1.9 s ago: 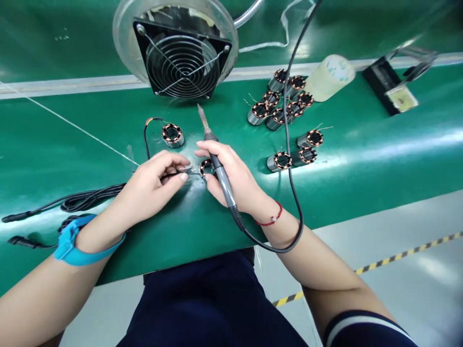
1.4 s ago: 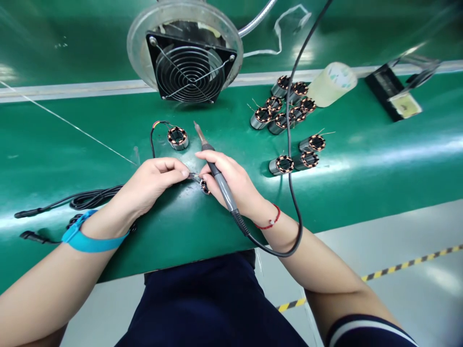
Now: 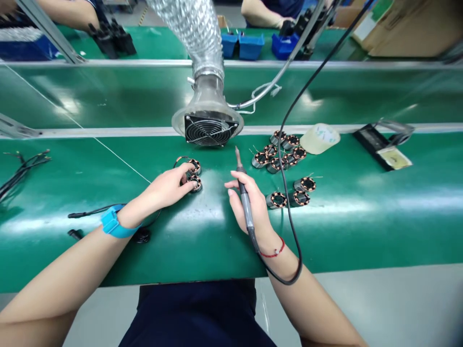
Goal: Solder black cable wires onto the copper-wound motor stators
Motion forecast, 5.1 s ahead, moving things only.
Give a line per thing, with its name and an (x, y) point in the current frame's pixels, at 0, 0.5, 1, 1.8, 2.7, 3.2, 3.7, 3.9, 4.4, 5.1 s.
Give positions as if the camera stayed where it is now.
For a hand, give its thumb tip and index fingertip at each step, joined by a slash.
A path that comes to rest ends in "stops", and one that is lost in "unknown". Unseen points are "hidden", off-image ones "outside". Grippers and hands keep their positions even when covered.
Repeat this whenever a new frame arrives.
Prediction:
soldering iron: (245, 200) (250, 197) (252, 187) (254, 190) (234, 201) (236, 202) (238, 203) (239, 204) (270, 197) (264, 198)
copper-wound stator: (195, 183) (177, 105) (112, 102) stops
copper-wound stator: (193, 168) (177, 110) (155, 106) (99, 96) stops
bundled black cable: (123, 212) (148, 185) (162, 153) (60, 87) stops
bundled black cable: hidden hidden hidden hidden hidden hidden hidden hidden (141, 200) (146, 218)
bundled black cable: hidden hidden hidden hidden hidden hidden hidden hidden (133, 216) (146, 238)
thin silver solder wire: (112, 152) (112, 152) hidden hidden outside outside stops
left hand: (196, 181)/(196, 170) (183, 118)/(182, 118) (164, 108)/(158, 103) (89, 71)/(83, 63) (141, 187)/(145, 190) (4, 185)/outside (39, 184)/(38, 183) (73, 204)/(76, 205) (190, 226)/(195, 223) (131, 221)/(143, 216)
right hand: (232, 192)/(230, 174) (240, 186)/(232, 171) (244, 184)/(239, 170) (243, 181)/(239, 172) (220, 196)/(219, 185) unknown

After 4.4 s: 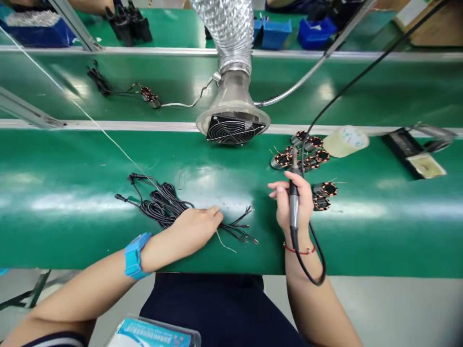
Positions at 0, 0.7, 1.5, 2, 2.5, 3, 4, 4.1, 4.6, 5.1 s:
soldering iron: (294, 202) (287, 203) (285, 203) (285, 203) (291, 204) (259, 207) (281, 251) (312, 252) (296, 214) (264, 205)
copper-wound stator: (298, 203) (298, 203) (298, 203) (298, 203) (298, 203) (298, 203) (298, 203) (298, 203) (288, 202) (245, 196)
bundled black cable: (166, 198) (172, 215) (178, 186) (178, 186) (178, 186) (178, 186) (178, 186) (178, 186) (164, 189) (165, 186)
bundled black cable: hidden hidden (167, 215) (171, 199) (171, 197) (167, 198) stops
bundled black cable: (158, 212) (170, 233) (170, 233) (170, 233) (170, 233) (160, 228) (144, 226) (166, 233) stops
thin silver solder wire: (109, 137) (109, 137) (109, 137) (109, 137) (109, 137) (109, 137) (109, 137) (109, 137) (153, 159) (142, 166)
left hand: (209, 224)/(213, 221) (155, 216)/(165, 211) (165, 210)/(167, 211) (216, 207)/(221, 200) (222, 179)/(220, 175) (228, 221)/(225, 220) (214, 235)/(218, 227) (215, 205)/(216, 196) (209, 196)/(208, 200) (224, 185)/(224, 195)
right hand: (278, 186)/(282, 174) (273, 191)/(276, 177) (271, 191)/(273, 177) (272, 191)/(274, 177) (278, 191)/(279, 176) (252, 202)/(245, 185) (267, 240)/(259, 225) (293, 237)/(288, 222) (285, 206)/(286, 192) (254, 203)/(248, 182)

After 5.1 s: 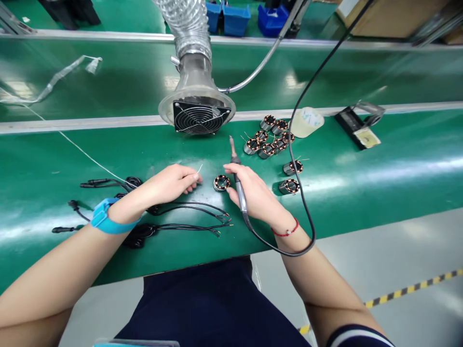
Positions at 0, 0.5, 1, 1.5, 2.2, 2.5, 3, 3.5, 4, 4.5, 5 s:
soldering iron: (239, 188) (233, 191) (236, 190) (233, 193) (232, 190) (231, 192) (245, 186) (249, 187) (249, 188) (250, 185) (249, 189)
bundled black cable: (134, 184) (134, 184) (134, 184) (134, 184) (134, 184) (134, 184) (141, 190) (140, 187) (142, 187) (131, 185) (130, 187)
thin silver solder wire: (94, 161) (102, 152) stops
left hand: (199, 175)/(201, 185) (206, 183)/(203, 185) (208, 183)/(209, 184) (212, 176)/(210, 179) (204, 170)/(200, 173) (212, 183)/(208, 188) (211, 207)/(209, 208) (211, 182)/(207, 184) (212, 183)/(207, 185) (214, 179)/(211, 181) (213, 179)/(212, 180)
right hand: (231, 188)/(223, 169) (218, 191)/(218, 171) (219, 194)/(220, 173) (218, 194)/(217, 175) (219, 190)/(218, 173) (217, 192)/(217, 172) (233, 185)/(231, 163) (230, 178)/(236, 156) (226, 177)/(237, 157) (225, 175)/(237, 156) (226, 178)/(235, 162)

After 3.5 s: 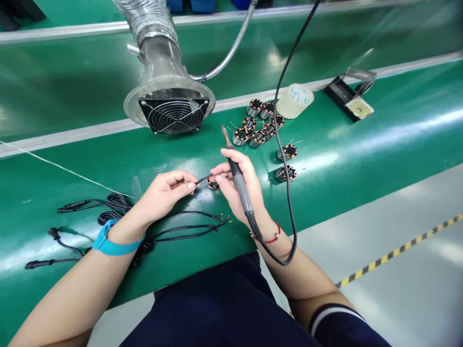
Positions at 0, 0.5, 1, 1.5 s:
bundled black cable: (122, 203) (123, 204) (110, 205) (109, 206)

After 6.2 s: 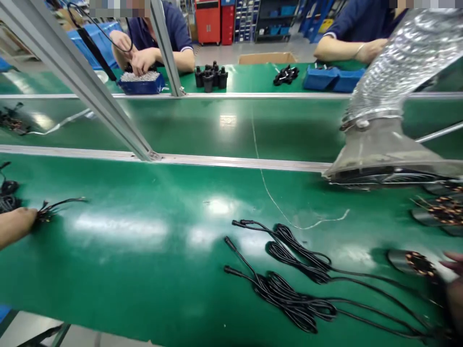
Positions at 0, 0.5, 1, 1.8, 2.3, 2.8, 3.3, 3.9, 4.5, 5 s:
copper-wound stator: (412, 262) (412, 262) (412, 262) (412, 262) (412, 262) (412, 262) (424, 274) (442, 278) stops
bundled black cable: (298, 254) (298, 254) (298, 254) (298, 254) (298, 254) (298, 254) (308, 273) (373, 289) (392, 302) (403, 305)

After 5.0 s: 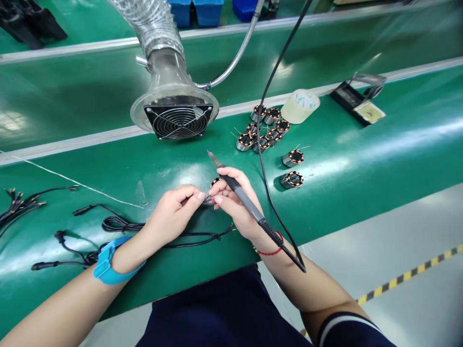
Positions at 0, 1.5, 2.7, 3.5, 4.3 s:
soldering iron: (245, 198) (240, 193) (246, 233) (253, 233) (265, 225)
bundled black cable: (122, 225) (111, 224) (120, 217) (123, 217) (115, 221)
left hand: (205, 193)/(202, 208) (197, 194)/(193, 200) stops
right hand: (213, 199)/(219, 172) (223, 188)/(222, 168) (226, 223)/(220, 212) (229, 222)/(229, 207) (243, 215)/(253, 189)

